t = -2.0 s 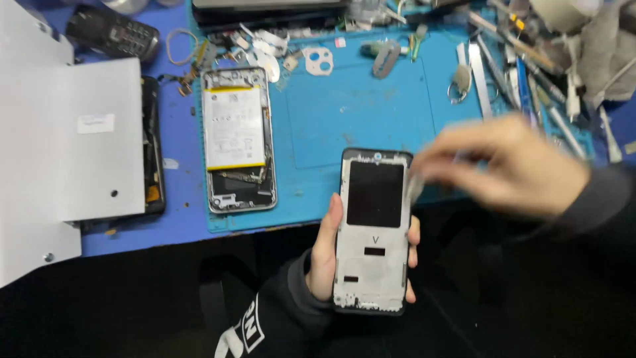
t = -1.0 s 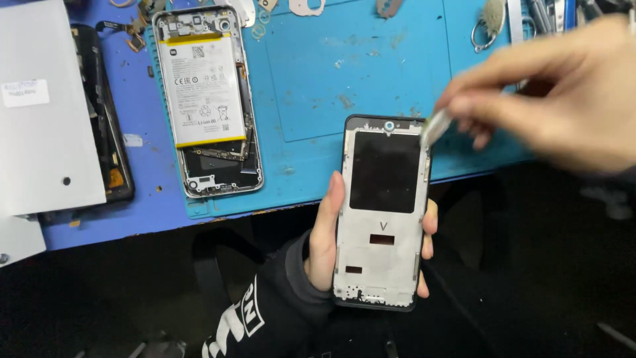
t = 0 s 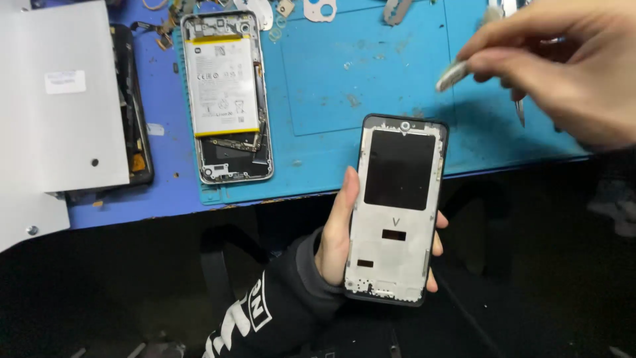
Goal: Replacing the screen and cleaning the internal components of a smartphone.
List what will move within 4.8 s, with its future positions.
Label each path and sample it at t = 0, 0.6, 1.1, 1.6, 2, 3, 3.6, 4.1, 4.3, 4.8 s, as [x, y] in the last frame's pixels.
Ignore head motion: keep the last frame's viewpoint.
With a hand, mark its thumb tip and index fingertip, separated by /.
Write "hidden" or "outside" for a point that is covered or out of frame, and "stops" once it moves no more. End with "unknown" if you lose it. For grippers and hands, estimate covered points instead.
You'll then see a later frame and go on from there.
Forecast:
black and silver phone midframe: [396, 211] [412, 221] [410, 205] [410, 207] [410, 209] [374, 175] [415, 80] [413, 112] [412, 115] [412, 119]
short white toothbrush head: [453, 76] [375, 220] [383, 186] [398, 126] [377, 210] [549, 53] [556, 69] stops
left hand: [346, 170]/[434, 195] [333, 173]/[436, 203] [331, 171]/[432, 230] [334, 163]/[441, 193] [338, 164]/[430, 205] [305, 141]/[396, 121] [415, 164]/[352, 89] [383, 176]/[369, 135] [380, 178]/[368, 134] [377, 180]/[367, 136]
right hand: [461, 108]/[449, 101] [409, 138]/[390, 133] [403, 223]/[383, 219] [411, 151]/[392, 140] [404, 173]/[391, 168] [570, 67]/[574, 43] [492, 136]/[505, 86] [503, 143]/[491, 118] [498, 146]/[486, 122] [497, 151]/[483, 130]

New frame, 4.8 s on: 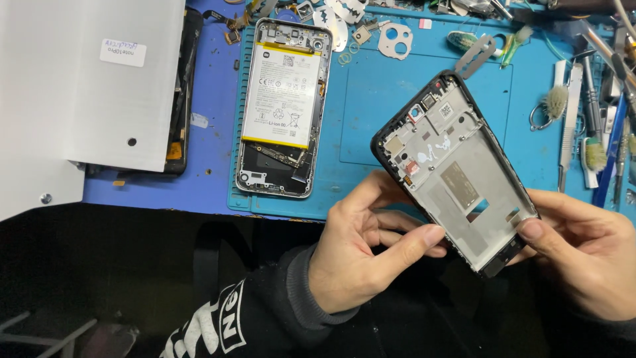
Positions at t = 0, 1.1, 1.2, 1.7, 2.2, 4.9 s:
black and silver phone midframe: [457, 174] [437, 166] [434, 166] [430, 165] [431, 159] [470, 149]
left hand: [432, 235]/[425, 186] [416, 208]/[392, 140] [418, 207]/[391, 131] [417, 207]/[387, 142] [417, 217]/[382, 143] unknown
right hand: [525, 221]/[511, 197] [530, 218]/[501, 198] [528, 218]/[498, 198] [526, 214]/[496, 189] [521, 211]/[507, 185] outside

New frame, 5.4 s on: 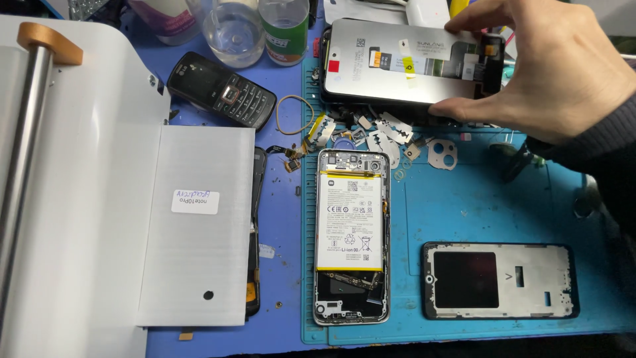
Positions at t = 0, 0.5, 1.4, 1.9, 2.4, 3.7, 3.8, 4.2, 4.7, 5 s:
replacement phone screen with flex cable: [411, 67] [543, 164] outside outside outside outside outside outside outside outside
right hand: [450, 108]/[464, 15] [561, 237]/outside outside outside outside outside outside outside outside outside

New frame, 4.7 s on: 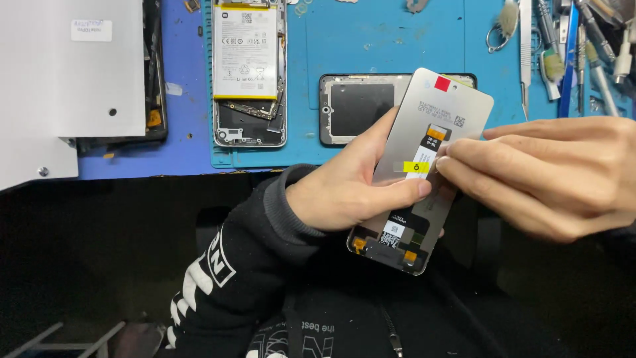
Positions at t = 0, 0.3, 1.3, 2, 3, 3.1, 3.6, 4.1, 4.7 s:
replacement phone screen with flex cable: [421, 171] [421, 174] [419, 173] [418, 178] [421, 177] [422, 177] [424, 181] [425, 185] [426, 188]
left hand: [426, 188]/[439, 102] [423, 187]/[439, 115] [421, 186]/[434, 114] [420, 185]/[430, 131] [427, 190]/[437, 119] [426, 190]/[436, 119] [431, 196]/[447, 119] [433, 199]/[446, 131] [433, 202]/[443, 126]
right hand: [479, 187]/[447, 158] [482, 194]/[446, 162] [463, 204]/[437, 164] [500, 183]/[445, 163] [474, 191]/[450, 157] [467, 185]/[449, 154] [473, 182]/[444, 145] [471, 178]/[421, 154] [465, 183]/[416, 165]

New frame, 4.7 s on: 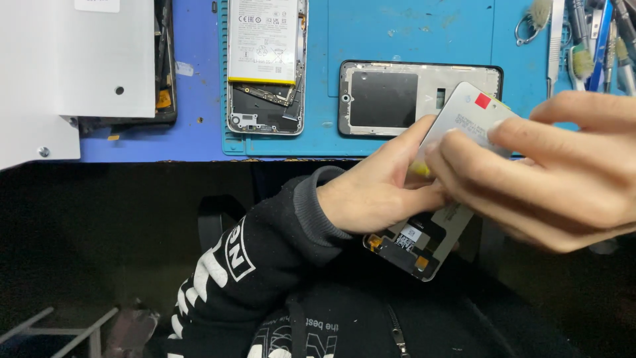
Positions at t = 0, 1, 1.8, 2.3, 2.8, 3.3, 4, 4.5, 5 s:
replacement phone screen with flex cable: [444, 179] [440, 164] [444, 159] [442, 159] [452, 148] [437, 154] [426, 150] [418, 124] [399, 99]
left hand: [451, 195]/[466, 115] [436, 149]/[458, 111] [424, 142]/[444, 111] [417, 126]/[457, 100] [440, 152]/[442, 101] [455, 152]/[450, 121] [433, 138]/[417, 83] [414, 128]/[406, 58] [390, 103]/[376, 28]
right hand: [489, 176]/[439, 154] [485, 157]/[467, 109] [468, 187]/[445, 133] [480, 213]/[448, 198] [488, 224]/[444, 217] [476, 234]/[436, 217] [494, 206]/[458, 167] [496, 162]/[508, 131] [502, 166]/[512, 142]

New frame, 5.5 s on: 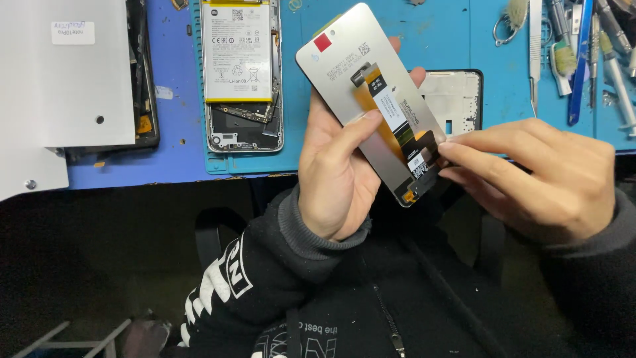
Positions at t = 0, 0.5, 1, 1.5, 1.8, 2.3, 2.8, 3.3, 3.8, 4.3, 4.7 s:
replacement phone screen with flex cable: [378, 104] [377, 112] [379, 116] [386, 115] [390, 116] [389, 116] [379, 104] [386, 105] [387, 114] stops
left hand: [373, 116]/[360, 41] [369, 117]/[367, 45] [368, 110]/[372, 46] [375, 113]/[379, 44] [377, 115]/[384, 47] [376, 112]/[383, 51] [360, 98]/[379, 45] [368, 101]/[387, 51] [366, 100]/[392, 48] [348, 82]/[386, 44] [357, 83]/[396, 39]
right hand: [453, 170]/[447, 142] [480, 184]/[445, 154] [466, 180]/[440, 148] [454, 187]/[445, 144] [450, 171]/[441, 139] [444, 173]/[444, 147] [486, 119]/[487, 98] [421, 169]/[427, 131] [442, 167]/[438, 130] [448, 175]/[427, 164] [501, 91]/[487, 54]

